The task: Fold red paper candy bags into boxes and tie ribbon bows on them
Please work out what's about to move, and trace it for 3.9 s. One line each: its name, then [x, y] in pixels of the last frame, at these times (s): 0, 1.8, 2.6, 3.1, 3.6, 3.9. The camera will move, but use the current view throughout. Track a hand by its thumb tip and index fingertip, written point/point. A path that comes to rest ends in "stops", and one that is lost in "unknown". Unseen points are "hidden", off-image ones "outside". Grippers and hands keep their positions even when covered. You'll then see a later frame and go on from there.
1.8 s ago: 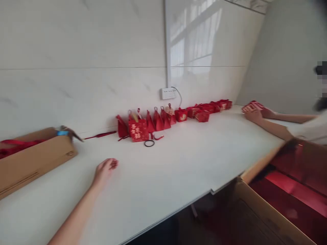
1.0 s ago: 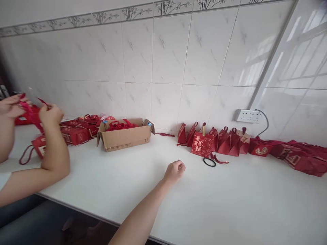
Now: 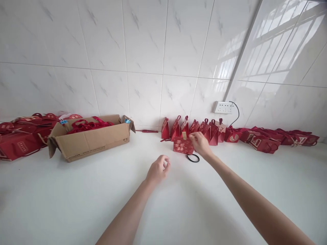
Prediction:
red pyramid candy box with gold print: [183, 145] [199, 170] [160, 140] [160, 135] [159, 130] [159, 130]
left hand: [168, 163]/[169, 163] [188, 189]/[192, 167] [177, 185]/[169, 189] [177, 185]/[170, 191] [171, 177]/[165, 185] [170, 170]/[164, 180]
right hand: [191, 136]/[189, 135] [194, 155]/[185, 156] [159, 147]/[166, 144] unknown

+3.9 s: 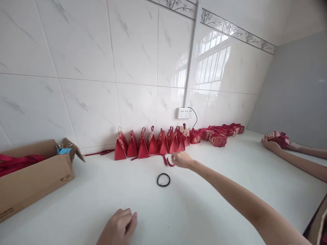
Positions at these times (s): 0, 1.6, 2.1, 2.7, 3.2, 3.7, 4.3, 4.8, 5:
red square candy box with ribbon bow: [195, 137] hidden hidden [173, 185] [152, 216] [162, 221] [160, 224] [161, 223] [163, 222]
left hand: [133, 214]/[125, 234] [146, 212]/[133, 197] [140, 211]/[132, 198] [126, 206]/[129, 195] [129, 199]/[135, 187] [152, 207]/[148, 191] [143, 205]/[134, 222] [145, 207]/[132, 226] [143, 206]/[132, 225]

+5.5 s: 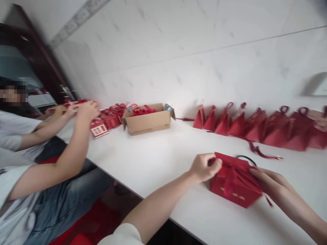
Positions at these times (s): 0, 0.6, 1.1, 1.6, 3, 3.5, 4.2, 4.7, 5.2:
red square candy box with ribbon bow: [235, 181] [234, 175] [235, 175] [236, 177] [233, 175] [233, 174] [233, 174] [231, 168] [235, 170]
left hand: [223, 160]/[212, 166] [222, 156]/[213, 163] [220, 156]/[210, 162] [220, 156]/[209, 162] [217, 159]/[211, 167] [219, 162]/[211, 169] [218, 154]/[209, 161] [213, 152]/[207, 161] [221, 151]/[217, 156]
right hand: [249, 167]/[249, 180] [250, 164]/[253, 177] [251, 162]/[263, 178] [252, 159]/[267, 179] unknown

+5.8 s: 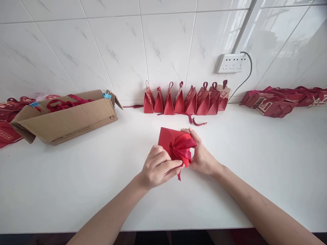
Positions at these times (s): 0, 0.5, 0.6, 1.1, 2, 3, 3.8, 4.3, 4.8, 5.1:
red square candy box with ribbon bow: [175, 146] [175, 145] [174, 146] [182, 134] [183, 136] [181, 141] [180, 138] [181, 138] [180, 134] [183, 135]
left hand: [179, 163]/[181, 164] [160, 142]/[159, 146] [155, 137]/[156, 142] [164, 142]/[162, 129] [168, 149]/[162, 132] [166, 144]/[161, 155] [157, 140]/[165, 132] [157, 141]/[168, 133] [172, 156]/[160, 126] [172, 158]/[160, 129]
right hand: [178, 162]/[190, 128] [178, 161]/[191, 127] [178, 161]/[192, 126] [199, 130]/[181, 131] [197, 134]/[179, 134] [192, 136]/[176, 140] [182, 155]/[190, 128] [183, 158]/[193, 127] [196, 132]/[173, 137] [197, 133]/[172, 139]

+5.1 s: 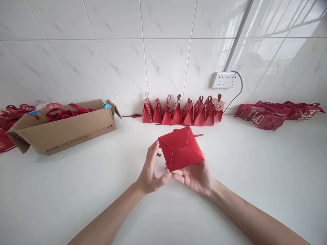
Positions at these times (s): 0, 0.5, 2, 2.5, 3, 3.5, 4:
red square candy box with ribbon bow: [180, 148] [180, 148] [172, 148] [181, 154] [191, 174] [212, 212] outside
left hand: [169, 172]/[158, 141] [170, 171]/[158, 141] [168, 170]/[153, 138] [176, 181]/[155, 138] [195, 243]/[179, 204] outside/[160, 184] unknown
right hand: [194, 146]/[170, 151] [194, 146]/[172, 152] [187, 145]/[171, 155] [192, 151]/[168, 163] unknown

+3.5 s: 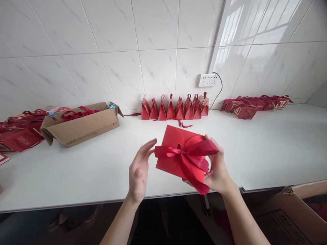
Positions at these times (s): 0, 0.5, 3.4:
red square candy box with ribbon bow: [181, 154] [186, 166] hidden
left hand: [140, 170]/[154, 145] [187, 184]/[199, 184] unknown
right hand: [184, 174]/[205, 137] [186, 181]/[209, 151] unknown

